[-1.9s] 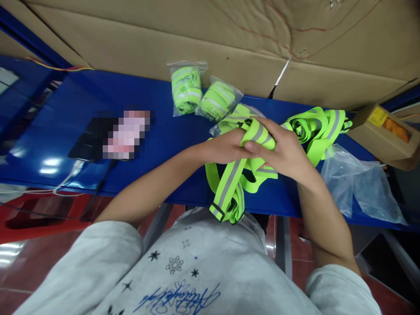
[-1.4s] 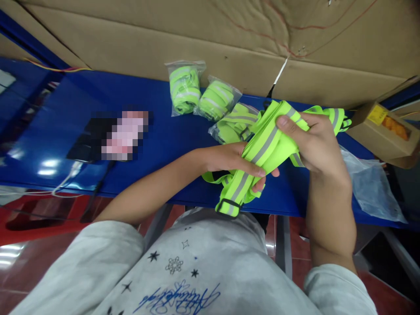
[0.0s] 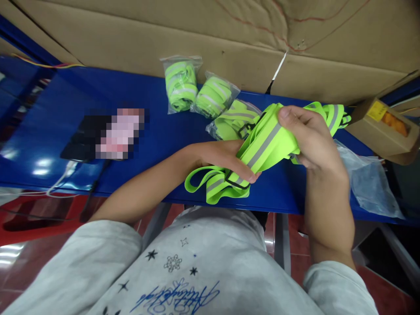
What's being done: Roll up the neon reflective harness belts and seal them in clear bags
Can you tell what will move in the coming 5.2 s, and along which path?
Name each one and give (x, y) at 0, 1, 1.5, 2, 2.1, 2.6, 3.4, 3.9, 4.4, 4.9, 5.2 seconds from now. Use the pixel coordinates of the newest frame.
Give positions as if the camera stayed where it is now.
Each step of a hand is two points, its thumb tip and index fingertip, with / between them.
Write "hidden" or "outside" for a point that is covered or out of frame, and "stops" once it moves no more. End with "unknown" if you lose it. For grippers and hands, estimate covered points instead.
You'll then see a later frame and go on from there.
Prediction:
neon reflective harness belt: (259, 151) (248, 162) (251, 152) (252, 146) (252, 146) (255, 146) (256, 138) (259, 137) (267, 139) (255, 129) (251, 131)
left hand: (257, 188)/(259, 177) (247, 175)/(268, 164) (261, 174)/(269, 159) (261, 169)/(262, 153) (260, 169)/(262, 155) (261, 171)/(263, 159) (268, 159)/(268, 146) (257, 168)/(263, 153) (259, 174)/(263, 161) (260, 157)/(259, 146) (259, 157)/(259, 145)
right hand: (276, 109)/(272, 123) (247, 155)/(238, 121) (252, 127)/(246, 111) (254, 125)/(250, 114) (255, 124)/(249, 118) (269, 111)/(253, 120) (273, 102)/(261, 124) (276, 97)/(264, 122) (272, 104)/(265, 123) (291, 105)/(274, 97) (243, 151)/(253, 98)

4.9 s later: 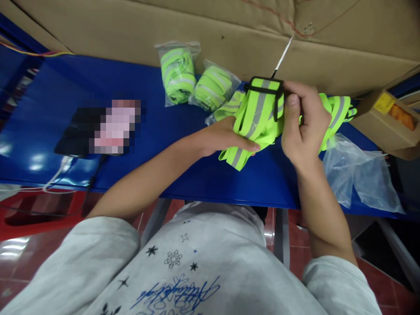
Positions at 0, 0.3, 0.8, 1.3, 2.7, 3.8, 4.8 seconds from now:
neon reflective harness belt: (257, 123) (253, 124) (254, 123) (260, 116) (296, 230) (308, 179) (281, 193)
clear zip bag: (339, 166) (339, 166) (339, 166) (339, 166) (292, 178) (249, 182) (232, 174)
left hand: (263, 152)/(261, 140) (261, 152)/(261, 140) (265, 151)/(267, 131) (268, 145)/(260, 133) (269, 192)/(276, 186) (276, 205)/(286, 161) (253, 203)/(277, 166)
right hand: (299, 95)/(279, 86) (245, 146)/(256, 88) (249, 127)/(256, 94) (270, 111)/(258, 100) (301, 228)/(296, 200) (298, 174)/(325, 162) (273, 191)/(281, 172)

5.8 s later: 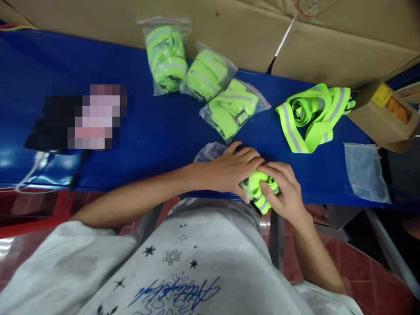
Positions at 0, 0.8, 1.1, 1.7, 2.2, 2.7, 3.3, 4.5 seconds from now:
neon reflective harness belt: (261, 189) (256, 188) (248, 192) (241, 192) (252, 182) (245, 199) (260, 156) (251, 141)
clear zip bag: (222, 164) (210, 169) (209, 171) (204, 173) (209, 168) (206, 175) (237, 158) (223, 155)
left hand: (251, 200)/(264, 164) (242, 203)/(255, 167) (246, 207)/(256, 168) (242, 208)/(242, 173) (244, 196)/(255, 160) (239, 205)/(260, 165) (263, 174)/(250, 161) (252, 160)/(257, 120)
right hand: (262, 183)/(259, 168) (254, 187)/(257, 174) (249, 202)/(245, 181) (244, 204)/(240, 187) (252, 186)/(254, 175) (246, 202)/(239, 180) (265, 155)/(265, 153) (251, 155)/(251, 137)

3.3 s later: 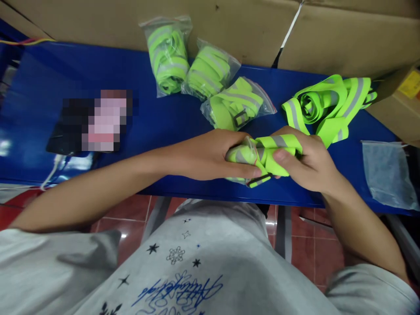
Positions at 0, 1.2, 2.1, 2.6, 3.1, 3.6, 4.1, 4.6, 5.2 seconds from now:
neon reflective harness belt: (262, 157) (253, 142) (239, 144) (231, 159) (226, 150) (235, 160) (271, 157) (254, 175) (252, 176)
clear zip bag: (238, 160) (224, 157) (224, 160) (219, 165) (222, 154) (234, 164) (272, 153) (254, 171) (252, 172)
left hand: (265, 178)/(252, 163) (254, 162)/(260, 119) (255, 158)/(255, 129) (255, 160)/(259, 132) (254, 128)/(244, 125) (251, 149)/(252, 139) (251, 134)/(256, 122) (248, 140)/(239, 131) (246, 145)/(235, 133)
right hand: (268, 157)/(268, 155) (253, 157)/(253, 137) (251, 144)/(246, 137) (251, 167)/(239, 145) (253, 166)/(257, 128) (261, 140)/(260, 133) (292, 115)/(293, 113) (280, 143)/(276, 143) (272, 142)/(277, 147)

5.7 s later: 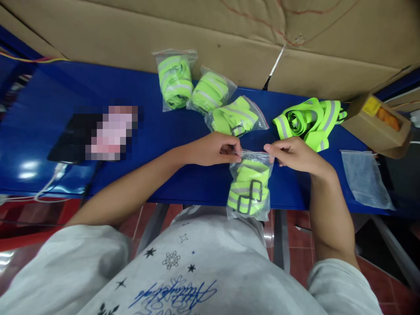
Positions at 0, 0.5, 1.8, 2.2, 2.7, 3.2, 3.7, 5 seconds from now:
neon reflective harness belt: (249, 187) (250, 184) (249, 179) (242, 188) (243, 183) (242, 180) (243, 172) (239, 176)
clear zip bag: (249, 185) (250, 180) (251, 173) (245, 183) (246, 179) (245, 175) (245, 167) (240, 171)
left hand: (241, 162)/(236, 157) (243, 158)/(240, 153) (252, 155)/(257, 149) (254, 166)/(259, 162) (256, 154)/(258, 154) (253, 148)/(253, 152) (247, 133)/(254, 142) (250, 145)/(245, 145)
right hand: (263, 148)/(270, 163) (269, 157)/(260, 156) (276, 148)/(265, 148) (268, 174)/(269, 171) (265, 158)/(265, 160) (270, 149)/(263, 154) (274, 152)/(276, 154) (254, 150)/(259, 150)

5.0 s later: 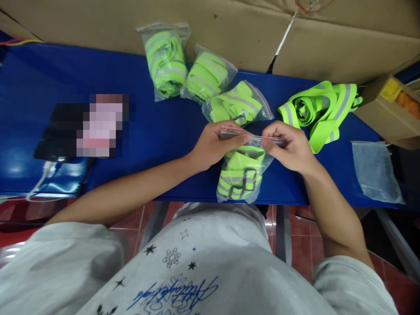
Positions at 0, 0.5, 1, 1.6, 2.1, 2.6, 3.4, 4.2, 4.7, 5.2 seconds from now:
neon reflective harness belt: (241, 171) (236, 176) (237, 175) (243, 169) (270, 111) (214, 69) stops
clear zip bag: (243, 166) (238, 170) (239, 171) (244, 163) (276, 105) (218, 65) stops
neon reflective harness belt: (319, 110) (319, 110) (319, 110) (319, 110) (319, 110) (324, 114) (282, 141) (281, 165) (272, 178) (259, 172)
left hand: (254, 138)/(248, 138) (258, 145)/(251, 143) (256, 142)/(254, 141) (245, 127)/(257, 117) (249, 143)/(246, 96) (213, 87)/(191, 49) (249, 163)/(267, 133) (258, 181)/(253, 182) (271, 172)/(288, 158) (265, 161)/(273, 150)
right hand: (258, 143)/(264, 143) (252, 146)/(256, 146) (253, 149)/(258, 148) (270, 144)/(267, 137) (315, 98)/(305, 98) (293, 110)/(315, 84) (271, 170)/(258, 151) (322, 162)/(324, 149) (298, 172)/(302, 142) (271, 207)/(295, 157)

